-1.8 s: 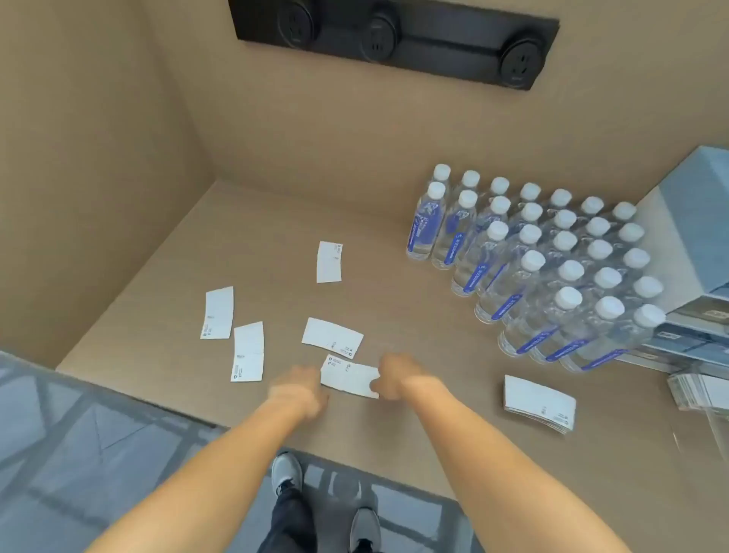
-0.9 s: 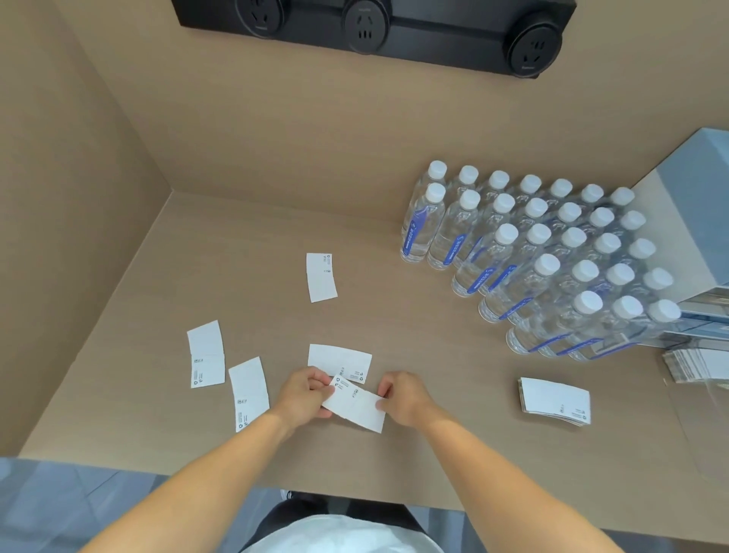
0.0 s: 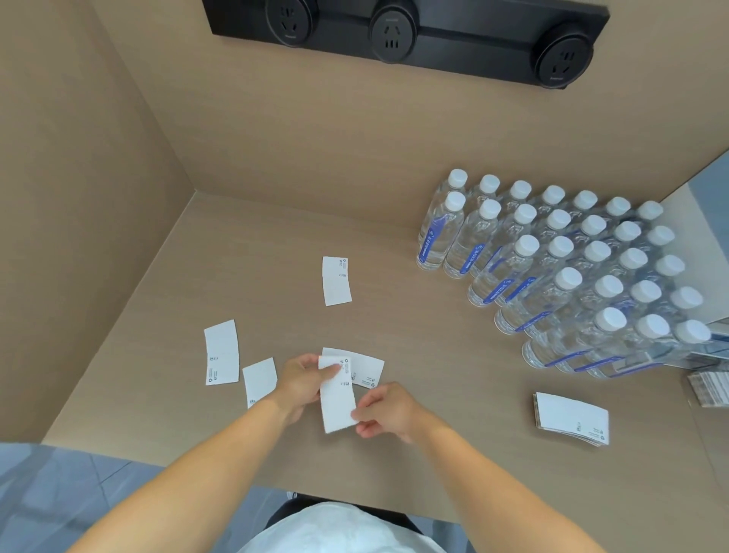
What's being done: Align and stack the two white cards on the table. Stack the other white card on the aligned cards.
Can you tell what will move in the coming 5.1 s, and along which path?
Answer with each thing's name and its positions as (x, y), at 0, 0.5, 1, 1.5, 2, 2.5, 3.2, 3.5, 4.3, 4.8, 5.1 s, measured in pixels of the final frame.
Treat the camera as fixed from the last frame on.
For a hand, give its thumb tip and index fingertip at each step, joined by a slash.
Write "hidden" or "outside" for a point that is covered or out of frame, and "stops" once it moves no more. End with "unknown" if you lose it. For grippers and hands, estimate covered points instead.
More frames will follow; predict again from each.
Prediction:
white card: (337, 393) (338, 380) (349, 356) (354, 366) (354, 368) stops
left hand: (339, 369)/(334, 364) (340, 382)/(353, 365) (325, 351)/(325, 344) (329, 357)/(325, 359) (326, 371)/(338, 353) (331, 376)/(333, 356) (325, 313)/(325, 294) (331, 287)/(312, 279) (342, 304)/(321, 294) (307, 286)/(312, 267) (315, 306)/(311, 276)
right hand: (355, 416)/(359, 413) (370, 369)/(371, 365) (375, 375)/(377, 374) (388, 380)/(382, 379) (383, 385)/(379, 372) (391, 380)/(383, 364) (373, 318)/(372, 304) (356, 267)/(343, 259) (356, 280)/(343, 267) (362, 287)/(354, 268) (366, 308)/(362, 288)

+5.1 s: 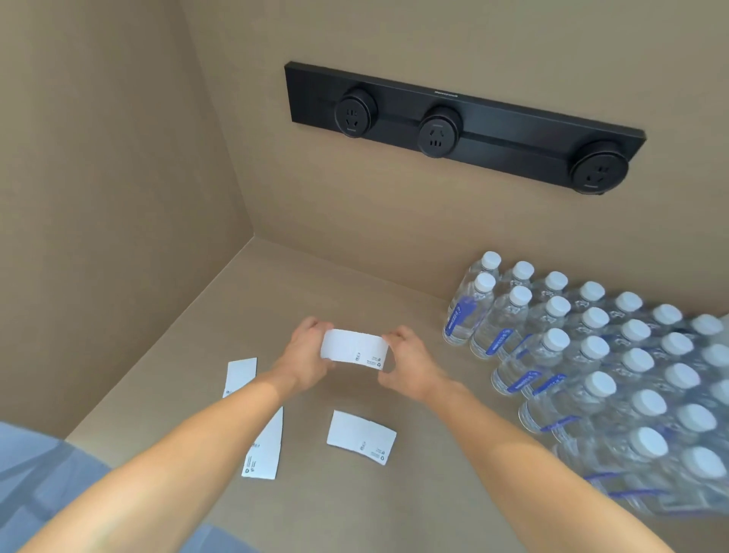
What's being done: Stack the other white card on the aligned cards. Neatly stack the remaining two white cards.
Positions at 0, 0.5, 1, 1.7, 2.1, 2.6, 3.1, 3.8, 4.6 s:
white card: (354, 349) (374, 401) (363, 432) (361, 435) (356, 433) (358, 436) (356, 436) (359, 442) (359, 442)
left hand: (331, 360)/(334, 330) (349, 413)/(356, 378) (340, 440)/(348, 408) (334, 444)/(339, 429) (340, 445)/(341, 409) (342, 443)/(351, 412) (339, 454)/(342, 402) (224, 412)/(237, 394) (245, 410)/(278, 405)
right hand: (380, 372)/(380, 351) (397, 428)/(405, 405) (387, 458)/(394, 439) (388, 458)/(393, 437) (383, 451)/(389, 424) (386, 461)/(382, 421) (388, 463)/(386, 417) (286, 413)/(301, 391) (245, 461)/(281, 458)

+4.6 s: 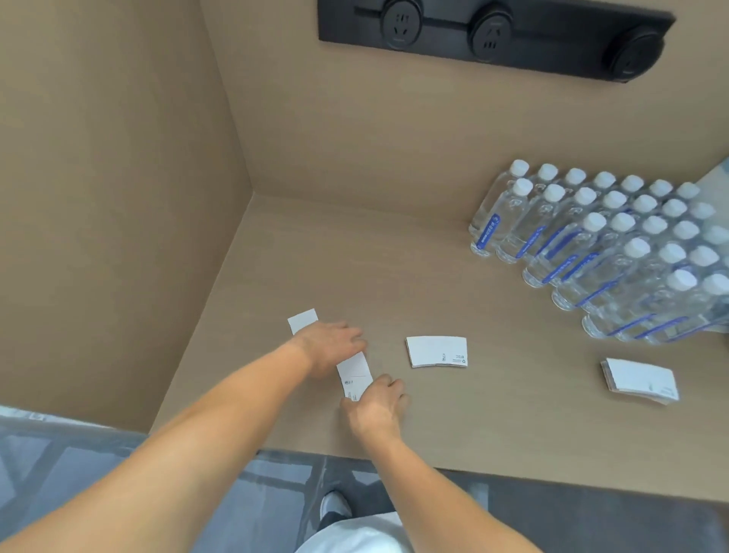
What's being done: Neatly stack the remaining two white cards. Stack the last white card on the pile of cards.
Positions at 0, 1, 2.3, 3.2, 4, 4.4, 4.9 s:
white card: (354, 375) (371, 371) (448, 340) (446, 348) (441, 348) stops
left hand: (332, 353)/(360, 341) (343, 372)/(353, 352) (427, 354)/(420, 327) (414, 358)/(414, 347) (412, 361)/(417, 345) (335, 326)/(350, 302) (287, 320)/(310, 303)
right hand: (350, 396)/(379, 385) (388, 395)/(397, 371) (473, 354)/(465, 320) (472, 356)/(462, 343) (470, 360)/(454, 333) (386, 329)/(396, 314) (302, 346)/(330, 337)

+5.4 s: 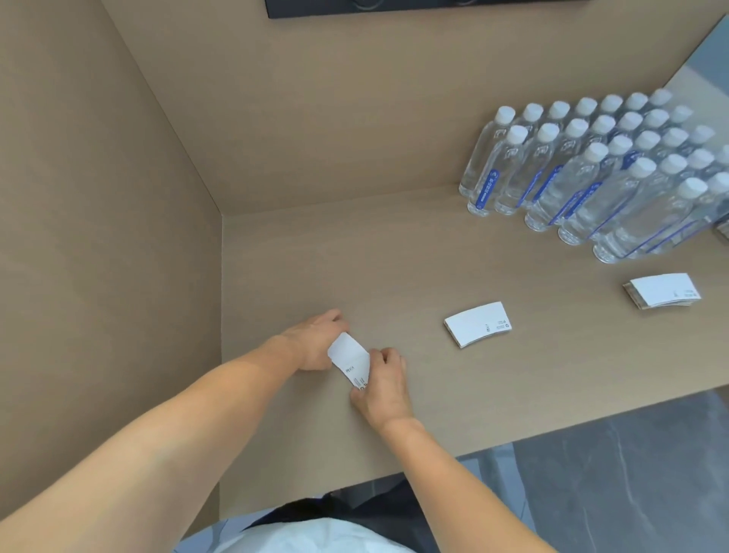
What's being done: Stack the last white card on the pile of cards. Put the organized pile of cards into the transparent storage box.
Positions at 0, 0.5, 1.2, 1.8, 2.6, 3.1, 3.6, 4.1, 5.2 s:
white card: (350, 359) (383, 344) (481, 310) (493, 320) (488, 323) (491, 329) (493, 328) (499, 329) (629, 320)
left hand: (329, 353)/(337, 344) (362, 360)/(354, 337) (466, 329)/(446, 314) (478, 337)/(460, 322) (469, 341)/(455, 327) (476, 350)/(460, 335) (490, 345)/(455, 334) (447, 303)/(455, 336) (566, 293)/(568, 318)
right hand: (361, 386)/(367, 364) (409, 360)/(401, 318) (498, 321)/(479, 287) (513, 324)/(491, 301) (515, 321)/(490, 304) (516, 336)/(497, 314) (514, 336)/(495, 304) (511, 307)/(512, 310) (668, 286)/(652, 297)

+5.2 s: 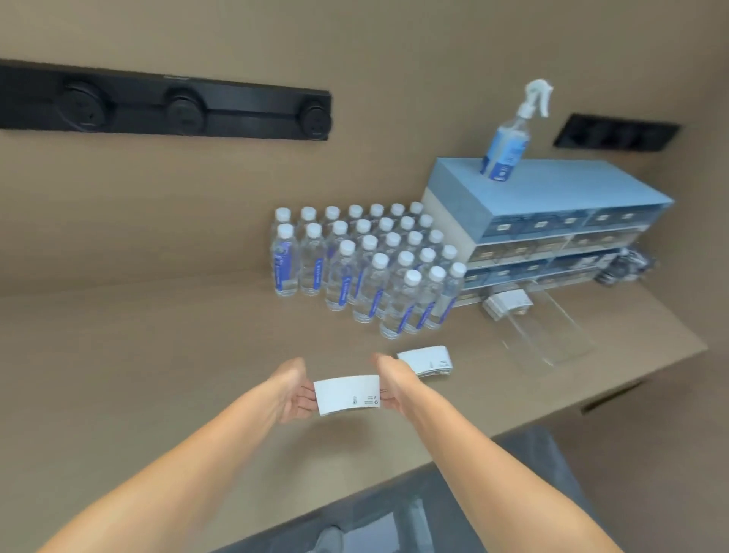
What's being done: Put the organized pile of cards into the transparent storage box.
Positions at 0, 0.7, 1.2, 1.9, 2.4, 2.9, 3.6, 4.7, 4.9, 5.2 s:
white card: (347, 393) (442, 352) (441, 349) (432, 354) (425, 360) (429, 357) (433, 355) (423, 364) (431, 368) (458, 370)
thick stack of white cards: (425, 361) (425, 361) (425, 361) (430, 361) (425, 364) (429, 359) (433, 358) (424, 365) (431, 368) (458, 371)
left hand: (302, 371)/(315, 394) (413, 330)/(413, 358) (408, 327)/(418, 351) (430, 375)/(412, 339) (410, 373)/(405, 360) (413, 330)/(383, 355) (405, 321)/(411, 356) (410, 371)/(404, 359) (420, 379)/(412, 364) (449, 386)/(439, 365)
right hand: (376, 361)/(372, 371) (464, 308)/(455, 327) (457, 312)/(451, 327) (448, 374)/(433, 343) (448, 362)/(435, 354) (449, 337)/(454, 333) (438, 318)/(437, 336) (444, 364)/(433, 351) (452, 368)/(441, 354) (481, 376)/(470, 359)

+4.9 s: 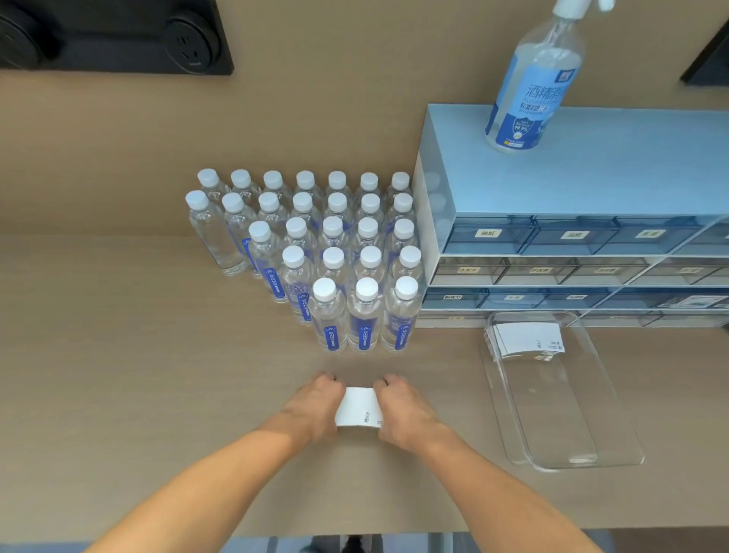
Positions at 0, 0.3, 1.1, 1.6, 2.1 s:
white card: (359, 407) (382, 427) (563, 378) (540, 386) (536, 387)
thick stack of white cards: (359, 408) (382, 428) (563, 379) (540, 387) (536, 388)
left hand: (333, 421)/(333, 395) (352, 448)/(356, 413) (540, 407)/(532, 368) (513, 403)/(509, 371) (506, 399)/(502, 366)
right hand: (386, 417)/(380, 393) (410, 447)/(406, 416) (592, 403)/(578, 366) (577, 402)/(555, 368) (573, 390)/(550, 364)

